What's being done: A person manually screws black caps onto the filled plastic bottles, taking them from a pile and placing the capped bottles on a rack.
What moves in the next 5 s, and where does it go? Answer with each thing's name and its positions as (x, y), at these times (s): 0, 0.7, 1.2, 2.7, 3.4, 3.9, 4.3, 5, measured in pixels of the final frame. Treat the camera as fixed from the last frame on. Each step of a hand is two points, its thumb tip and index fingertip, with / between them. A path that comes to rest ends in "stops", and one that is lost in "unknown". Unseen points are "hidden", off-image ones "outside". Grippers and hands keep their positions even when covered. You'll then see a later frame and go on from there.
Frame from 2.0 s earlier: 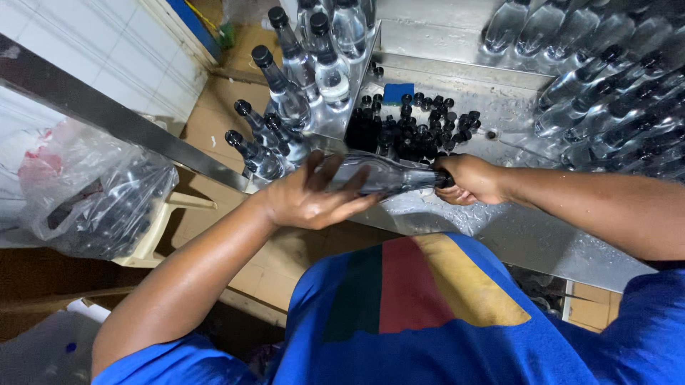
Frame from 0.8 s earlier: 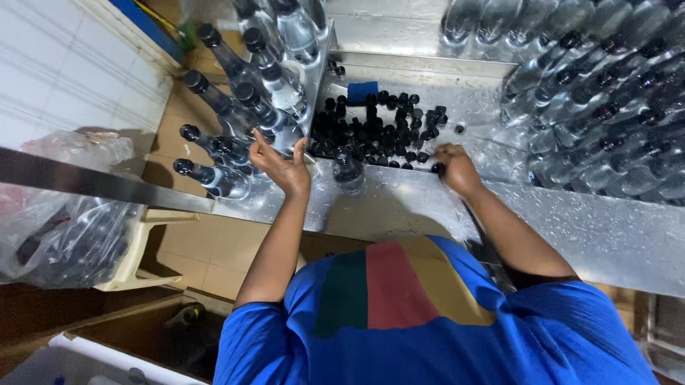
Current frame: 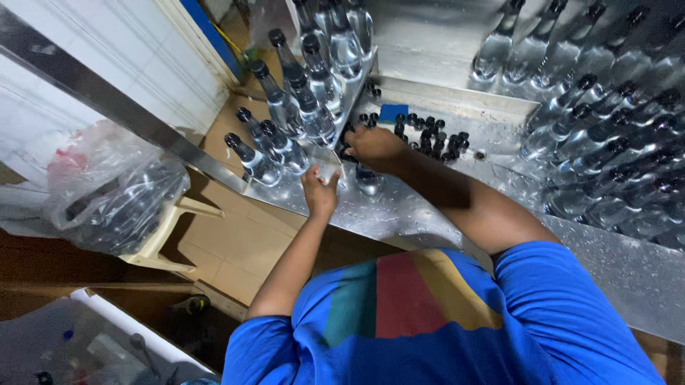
clear filled bottle with black cap: (369, 176) (381, 174) (376, 169) (401, 21) (405, 32) stops
clear filled bottle with black cap: (258, 165) (258, 165) (258, 165) (256, 165) (315, 177) (360, 154) (363, 161) (364, 162)
black screw cap: hidden hidden hidden hidden (395, 120) (364, 138) (376, 140) (399, 144)
left hand: (341, 169)/(317, 163) (364, 163)/(356, 163) (348, 146)/(347, 151) (275, 178)/(259, 168) (335, 197)/(323, 170) (377, 184)/(375, 146) (385, 181)/(380, 145) (383, 176)/(381, 145)
right hand: (337, 159)/(345, 143) (427, 156)/(419, 163) (420, 170)/(422, 166) (390, 20)/(394, 27) (390, 133)/(393, 131) (367, 137)/(363, 131) (362, 153)/(370, 136) (359, 153)/(358, 141)

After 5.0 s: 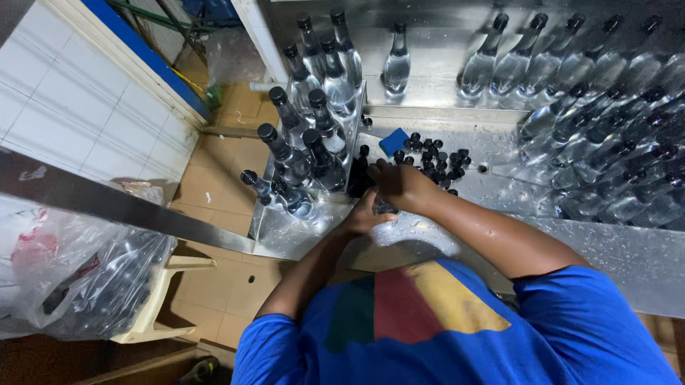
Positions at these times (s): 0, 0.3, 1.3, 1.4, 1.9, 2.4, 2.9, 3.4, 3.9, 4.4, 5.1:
clear filled bottle with black cap: (383, 203) (390, 200) (408, 189) (413, 198) (396, 48) (370, 68) (369, 60) stops
clear filled bottle with black cap: (294, 200) (294, 200) (294, 200) (294, 200) (294, 200) (294, 200) (298, 202) (349, 221) (362, 222) (230, 303) outside
black screw cap: (422, 182) (435, 183) (446, 181) (442, 188) (415, 3) hidden hidden hidden (363, 20) stops
black screw cap: hidden hidden hidden hidden hidden hidden (362, 141) (345, 207) (360, 221) (259, 257) hidden
left hand: (404, 212)/(392, 179) (366, 195)/(371, 193) (412, 213)/(415, 194) (411, 223)/(422, 213) (315, 215)/(302, 202) (304, 225)/(271, 220) (317, 215)/(286, 204) (368, 237)/(346, 205) (368, 231)/(356, 209) (209, 327)/(195, 316) outside
right hand: (375, 193)/(371, 181) (420, 178)/(414, 179) (433, 170)/(452, 187) (428, 185)/(449, 198) (397, 7)/(413, 5) (362, 31)/(365, 24) (357, 151)/(357, 152) (348, 216)/(354, 212) (359, 220)/(364, 216) (252, 240)/(252, 250) (17, 247)/(40, 231)

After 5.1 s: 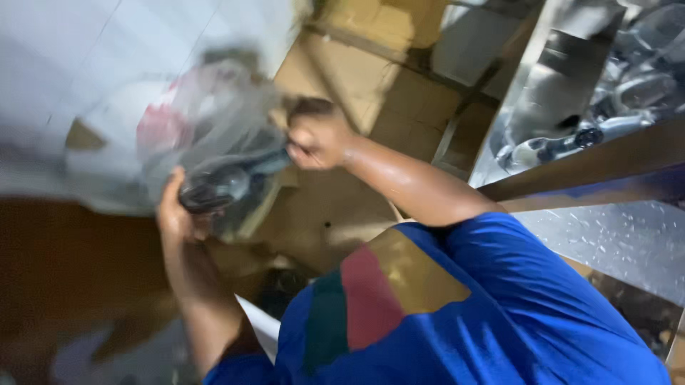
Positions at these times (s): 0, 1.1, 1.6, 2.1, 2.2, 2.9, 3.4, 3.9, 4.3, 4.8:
clear filled bottle with black cap: (227, 182) outside outside outside outside outside stops
clear filled bottle with black cap: (541, 152) (541, 152) (541, 152) (541, 152) (541, 152) (535, 154) (566, 19) outside outside outside
left hand: (174, 171)/(193, 190) outside (567, 14)/outside (554, 10)/outside (548, 3)/outside outside outside outside outside outside
right hand: (272, 151)/(285, 134) outside (543, 60)/(537, 73) (559, 101)/(560, 105) (545, 95)/(546, 100) (567, 162)/(576, 169) (583, 55)/(589, 64) outside/(640, 0) outside outside

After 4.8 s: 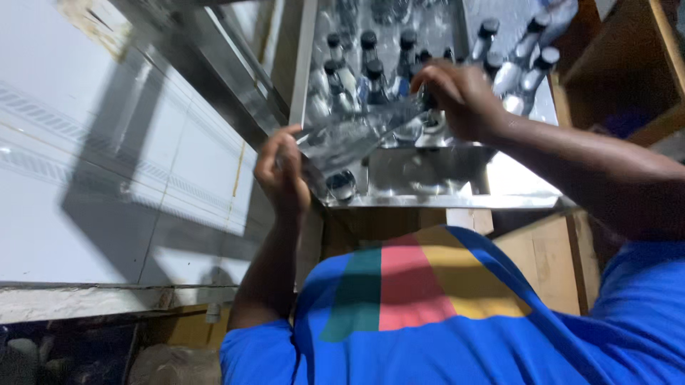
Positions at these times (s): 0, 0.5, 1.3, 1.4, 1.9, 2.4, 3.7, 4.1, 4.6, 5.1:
clear filled bottle with black cap: (353, 136) (368, 149) (325, 130) (328, 142) (334, 154) stops
clear filled bottle with black cap: (372, 107) (372, 107) (372, 107) (372, 107) (368, 115) (337, 124) hidden hidden hidden (340, 127)
clear filled bottle with black cap: (407, 107) (407, 107) (407, 107) (407, 107) (407, 107) (407, 107) (407, 107) (407, 107) (413, 155) (425, 178)
clear filled bottle with black cap: (363, 73) (363, 73) (363, 73) (363, 73) (363, 73) (363, 73) (363, 73) (363, 73) (363, 73) (390, 147)
left hand: (288, 148)/(303, 139) (347, 214)/(327, 186) (346, 183)/(342, 156) (341, 175)/(337, 166) (335, 165)/(334, 168) (340, 168)/(333, 149) (336, 163)/(334, 143) (345, 182)/(342, 160) (386, 65)/(366, 22) (389, 144)/(391, 124)
right hand: (429, 87)/(419, 109) (433, 82)/(443, 107) (309, 126)/(313, 121) (312, 137)/(313, 131) (372, 91)/(371, 91) (322, 104)/(323, 113) (283, 69)/(282, 71) (317, 59)/(311, 56) (427, 158)/(421, 142) (425, 174)/(421, 163)

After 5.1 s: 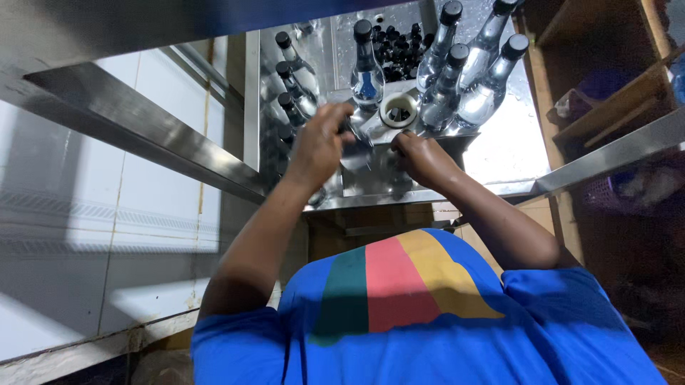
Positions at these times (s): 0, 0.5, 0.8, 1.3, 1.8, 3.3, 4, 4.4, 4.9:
clear filled bottle with black cap: (400, 171) (384, 179) (389, 171) stops
clear filled bottle with black cap: (355, 150) (360, 178) stops
clear filled bottle with black cap: (441, 96) (441, 96) (441, 96) (421, 165) stops
clear filled bottle with black cap: (366, 75) (366, 75) (366, 75) (366, 75) (366, 75) (337, 91) (317, 126) hidden hidden
clear filled bottle with black cap: (436, 59) (436, 59) (436, 59) (436, 59) (436, 59) (421, 79) (336, 96) (330, 90) (330, 104)
clear filled bottle with black cap: (479, 51) (479, 51) (479, 51) (479, 51) (479, 51) (479, 51) (479, 51) (449, 64) (365, 93)
left hand: (357, 142)/(356, 120) (366, 155)/(372, 141) (365, 173)/(364, 152) (396, 168)/(398, 125) (399, 167)/(410, 130) (334, 46)/(339, 52) (332, 55)/(302, 43) (339, 95)/(305, 84) (348, 106)/(305, 94)
right hand: (400, 165)/(395, 154) (374, 175)/(372, 154) (431, 91)/(460, 75) (411, 170)/(423, 152) (444, 147)/(467, 137) (415, 44)/(413, 39) (351, 109)/(363, 82) (394, 67)/(407, 59) (335, 71)/(355, 82)

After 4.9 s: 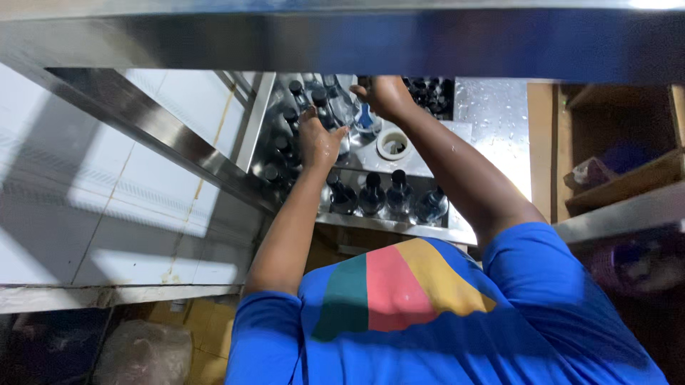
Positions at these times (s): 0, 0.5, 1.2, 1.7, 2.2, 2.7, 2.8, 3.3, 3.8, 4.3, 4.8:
clear filled bottle with black cap: (366, 115) (373, 101) stops
clear filled bottle with black cap: hidden hidden hidden hidden hidden hidden outside outside (457, 49) (474, 77) (494, 64)
left hand: (351, 125)/(315, 106) (456, 155)/(443, 132) (602, 151)/(619, 151) (677, 201)/(661, 211) (680, 188)/(649, 197) (524, 243)/(564, 252) (569, 256)/(636, 257) (446, 62)/(439, 66) (444, 78)/(439, 79) (443, 116)/(449, 116) (540, 63)/(538, 45)
right hand: (342, 91)/(359, 104) (458, 184)/(480, 145) outside (566, 181)/(534, 187) (452, 58)/(439, 54) (432, 12)/(427, 21) outside outside (438, 8)/(429, 31) (467, 32)/(449, 33) (456, 76)/(471, 64)

